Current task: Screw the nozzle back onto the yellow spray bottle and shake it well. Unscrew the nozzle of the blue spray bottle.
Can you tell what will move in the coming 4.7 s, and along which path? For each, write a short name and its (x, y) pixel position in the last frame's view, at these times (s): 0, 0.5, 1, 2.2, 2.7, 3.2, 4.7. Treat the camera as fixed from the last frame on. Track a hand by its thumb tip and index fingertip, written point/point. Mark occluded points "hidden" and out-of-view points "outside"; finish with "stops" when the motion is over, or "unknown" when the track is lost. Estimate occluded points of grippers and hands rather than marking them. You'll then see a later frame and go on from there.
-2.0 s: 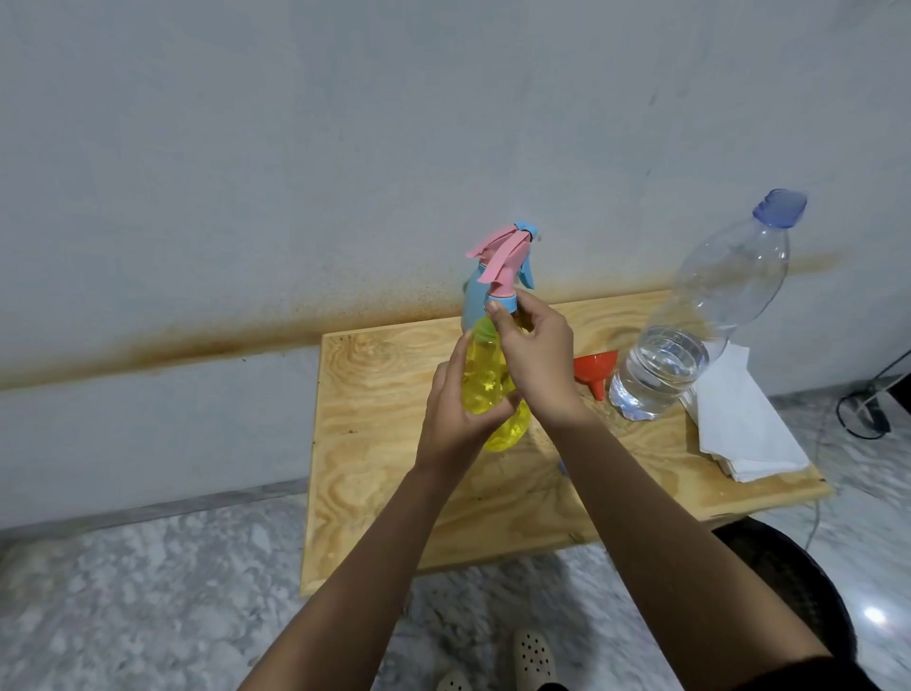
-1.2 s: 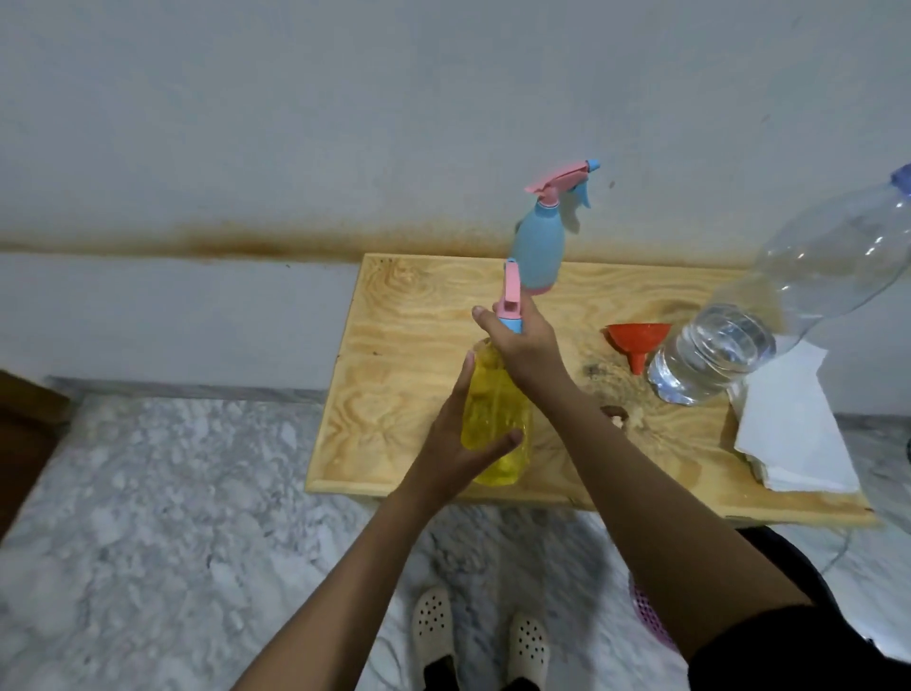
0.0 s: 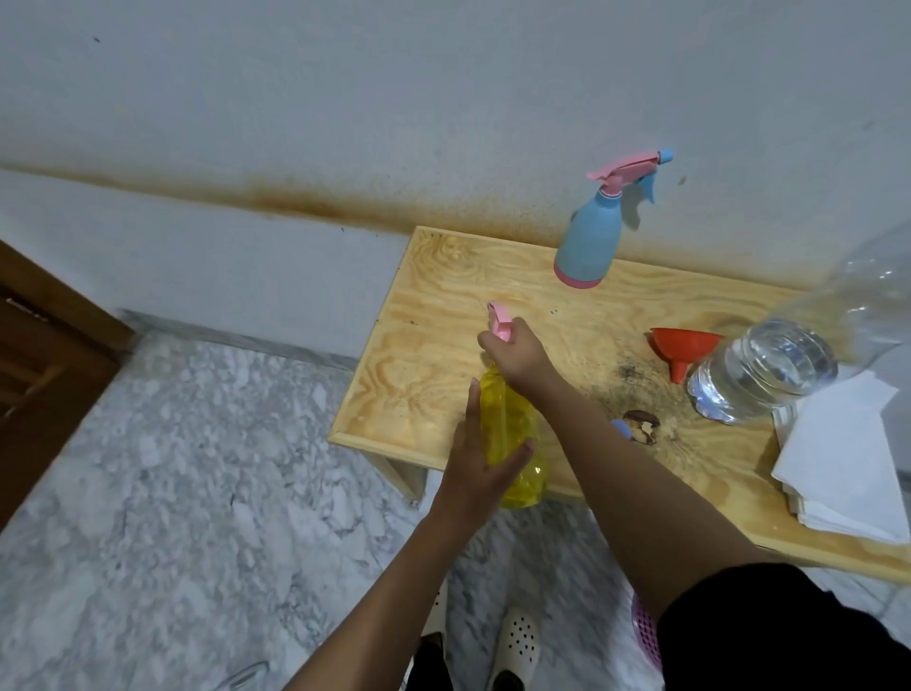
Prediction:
yellow spray bottle: (511, 430) (514, 384) (633, 284) (687, 237) stops
blue spray bottle body: (589, 242) (589, 242) (589, 242) (589, 242) (589, 242) (589, 241) (550, 305)
pink and blue spray nozzle with tube: (628, 172) (628, 172) (628, 172) (628, 172) (628, 172) (625, 175) (580, 203)
left hand: (534, 436)/(474, 374) (537, 398)/(492, 324) (633, 300)/(611, 254) (711, 238)/(677, 228) (593, 272)/(574, 251) (604, 238)/(581, 216) (579, 329)/(553, 264)
right hand: (482, 334)/(490, 339) (511, 302)/(505, 309) (644, 228)/(661, 208) (689, 211)/(723, 201) (640, 239)/(650, 226) (593, 198)/(605, 199) (567, 242)/(586, 233)

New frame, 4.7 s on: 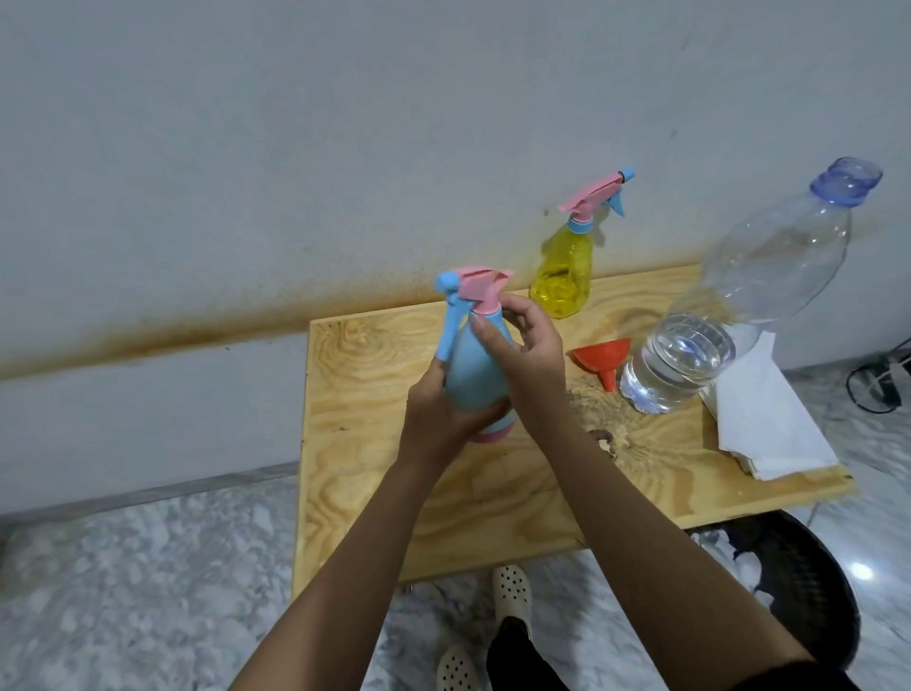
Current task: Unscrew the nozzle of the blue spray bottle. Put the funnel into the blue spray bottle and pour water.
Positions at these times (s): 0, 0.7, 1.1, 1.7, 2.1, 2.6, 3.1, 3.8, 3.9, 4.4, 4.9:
blue spray bottle body: (478, 376) (472, 370) (461, 387) (439, 398) (438, 409) (438, 412) (439, 411) (439, 410) (440, 410) (438, 408) (435, 420)
pink and blue spray nozzle with tube: (475, 288) (493, 269) (554, 185) (510, 333) (496, 361) (490, 369) (494, 383) stops
red plastic funnel: (602, 359) (602, 359) (602, 359) (602, 359) (602, 359) (602, 359) (602, 359) (582, 345) (572, 342) (452, 321) (430, 365)
left hand: (516, 396)/(466, 335) (509, 392)/(464, 321) (495, 417)/(451, 347) (473, 425)/(424, 362) (471, 434)/(419, 372) (469, 431)/(418, 370) (475, 433)/(423, 373) (474, 430)/(420, 371) (474, 429)/(421, 371) (472, 424)/(425, 376) (464, 433)/(428, 390)
right hand: (475, 321)/(488, 302) (459, 312)/(463, 300) (509, 231)/(503, 226) (491, 361)/(502, 374) (487, 383)/(504, 374) (484, 387)/(514, 380) (569, 334)/(635, 318) (549, 340)/(616, 322) (539, 337)/(601, 320) (438, 363)/(474, 294) (406, 406)/(448, 324)

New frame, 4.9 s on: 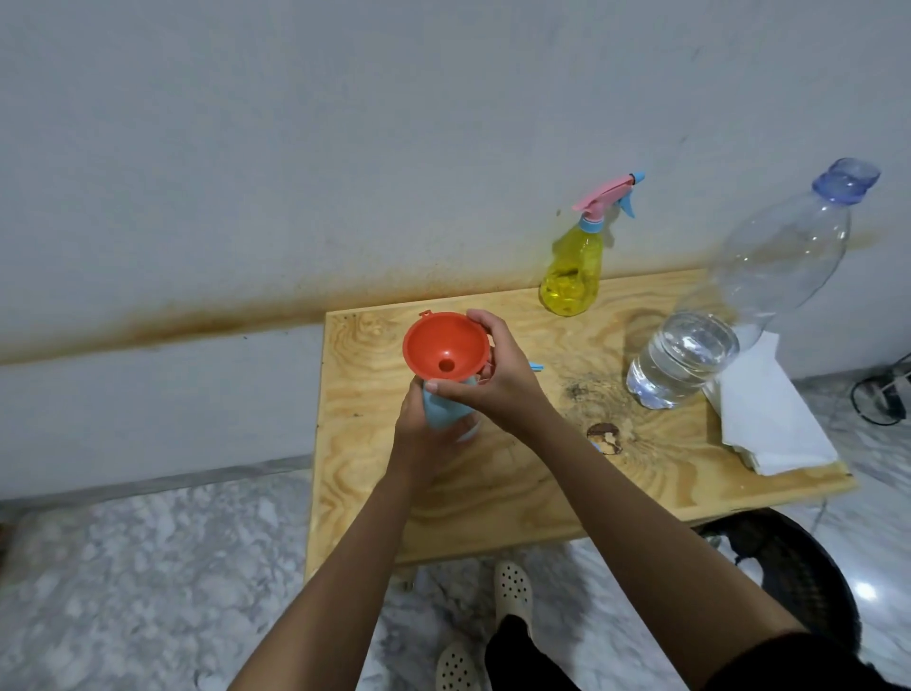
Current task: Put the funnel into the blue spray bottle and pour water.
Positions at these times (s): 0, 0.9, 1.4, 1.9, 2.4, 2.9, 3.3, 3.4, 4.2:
large clear plastic water bottle: (746, 289) (746, 289) (749, 277) (640, 292) (631, 349) (652, 341) (655, 341) stops
left hand: (475, 420)/(441, 378) (643, 375)/(616, 339) (833, 273)/(762, 185) (687, 254)/(587, 211) (575, 332)/(515, 320) (574, 331)/(525, 332) (569, 337)/(523, 349) (570, 335)/(523, 348) (577, 335)/(531, 331)
right hand: (424, 386)/(465, 312) (665, 426)/(698, 399) (690, 336)/(725, 301) (645, 360)/(655, 272) (653, 391)/(632, 304) (677, 378)/(642, 294) (684, 373)/(639, 292) (684, 370)/(639, 289) (689, 378)/(648, 295)

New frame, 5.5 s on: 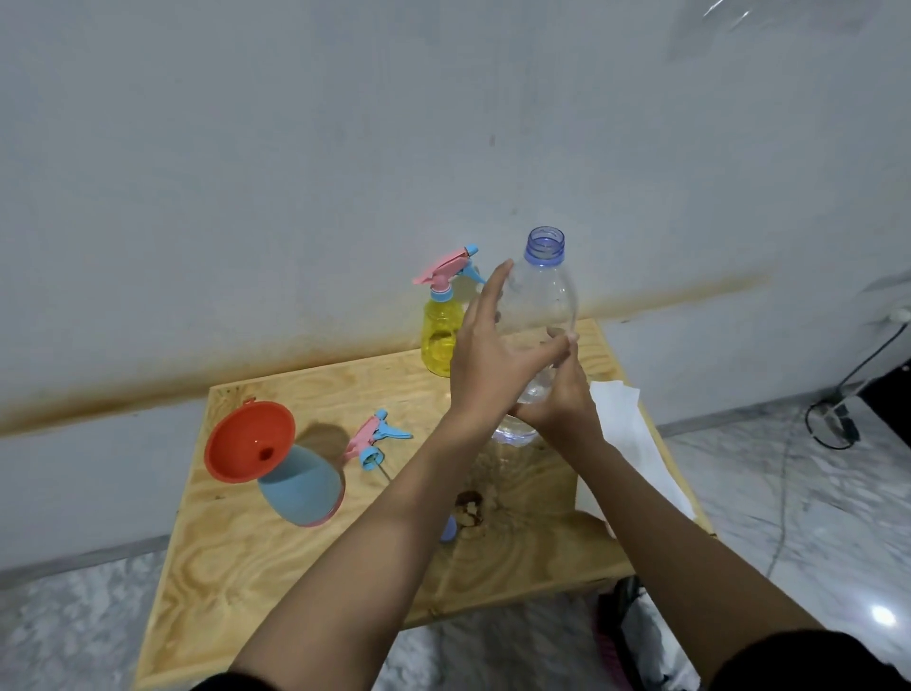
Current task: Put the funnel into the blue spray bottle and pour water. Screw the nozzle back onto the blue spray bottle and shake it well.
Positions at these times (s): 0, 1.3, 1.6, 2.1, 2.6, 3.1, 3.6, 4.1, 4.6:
pink and blue spray nozzle with tube: (369, 439) (369, 439) (369, 439) (369, 439) (369, 439) (369, 439) (369, 439) (357, 436) (263, 334)
red plastic funnel: (251, 442) (251, 442) (251, 442) (228, 447) (230, 410) (399, 440) (385, 448) stops
left hand: (571, 336)/(509, 258) (452, 475)/(398, 431) (331, 526)/(281, 495) (319, 497)/(268, 460) (298, 483)/(267, 456) (310, 487)/(269, 455) (304, 490)/(264, 455) (305, 490)/(268, 455) (311, 490)/(272, 454)
right hand: (492, 404)/(551, 331) (487, 489)/(503, 456) (356, 473)/(390, 423) (210, 481)/(274, 389) (233, 432)/(296, 352) (404, 456)/(448, 403) (393, 443)/(424, 394) (356, 452)/(376, 437) (263, 363)/(276, 346)

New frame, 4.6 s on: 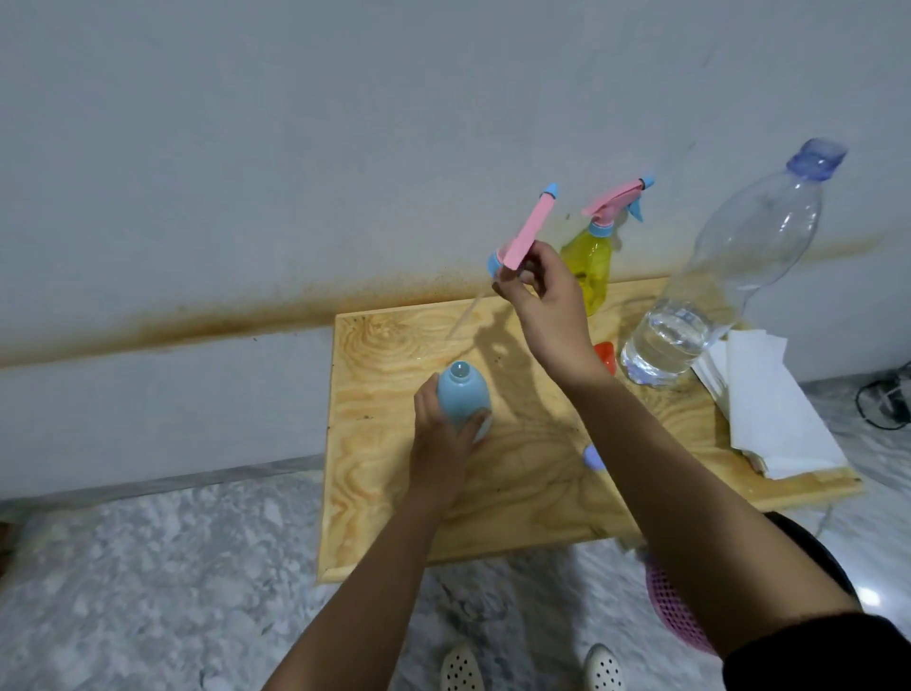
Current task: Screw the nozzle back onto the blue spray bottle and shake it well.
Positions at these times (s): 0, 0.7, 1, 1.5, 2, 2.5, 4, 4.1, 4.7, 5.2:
blue spray bottle body: (464, 399) (455, 405) (458, 405) (461, 385) (468, 370) (479, 378) (483, 380) (486, 381) (492, 391) (477, 429)
pink and blue spray nozzle with tube: (524, 235) (457, 341) (460, 347) (474, 313) (479, 277) (485, 289) (505, 271) (507, 270) (508, 282) (476, 327)
left hand: (486, 409)/(441, 373) (487, 410)/(443, 380) (495, 414)/(449, 373) (497, 401)/(458, 348) (498, 383)/(452, 317) (501, 392)/(453, 311) (517, 387)/(460, 315) (521, 393)/(465, 315) (532, 424)/(467, 329) (521, 457)/(438, 381)
right hand: (496, 269)/(500, 256) (454, 376)/(451, 349) (452, 380)/(456, 356) (452, 348)/(455, 330) (468, 322)/(470, 293) (479, 325)/(479, 300) (483, 304)/(473, 299) (486, 303)/(474, 299) (485, 314)/(476, 312) (455, 359)/(500, 326)

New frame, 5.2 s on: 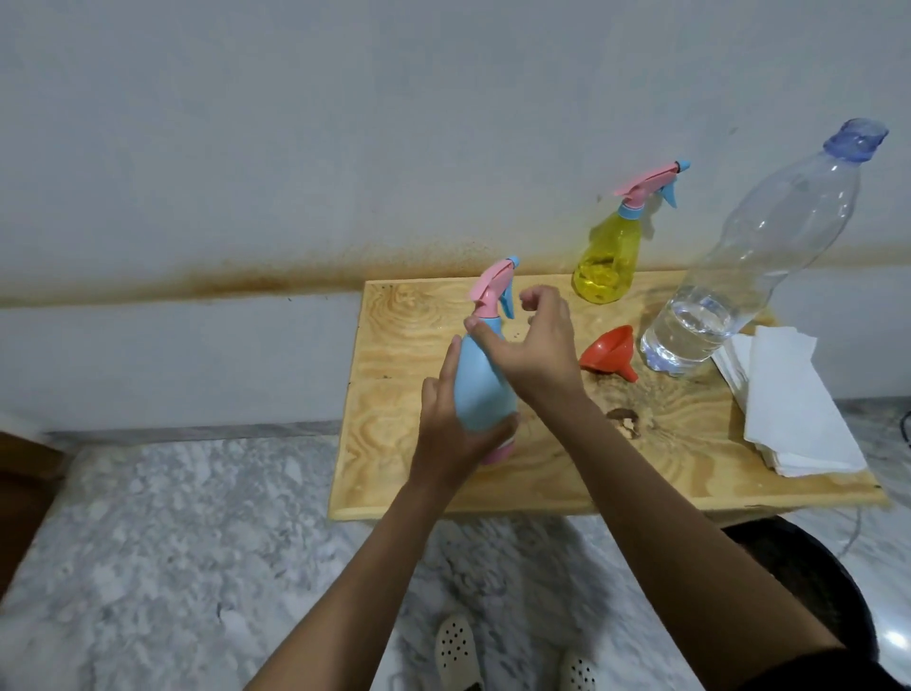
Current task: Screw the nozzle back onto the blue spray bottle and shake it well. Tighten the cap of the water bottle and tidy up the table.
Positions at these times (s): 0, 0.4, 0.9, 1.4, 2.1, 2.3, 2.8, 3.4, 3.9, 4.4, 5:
blue spray bottle body: (485, 388) (498, 432) (486, 466) (480, 471) (478, 475) (473, 468) (481, 355) (523, 262) (529, 255) stops
pink and blue spray nozzle with tube: (492, 288) (490, 334) (467, 378) (453, 385) (451, 388) (449, 380) (498, 267) (549, 205) (547, 203) (556, 192) (556, 192)
left hand: (525, 417)/(454, 341) (539, 461)/(464, 367) (529, 484)/(438, 416) (519, 483)/(430, 424) (513, 489)/(429, 428) (508, 478)/(426, 418) (506, 384)/(454, 318) (538, 273)/(516, 249) (527, 280)/(510, 250) (582, 228)/(568, 221) (818, 232)/(786, 159)
right hand: (471, 318)/(518, 292) (468, 358)/(473, 342) (447, 389)/(451, 400) (439, 397)/(445, 411) (435, 400)/(443, 412) (433, 393)/(446, 412) (478, 303)/(479, 295) (525, 229)/(541, 223) (526, 233)/(545, 217) (599, 311)/(607, 290) (616, 431)/(619, 410)

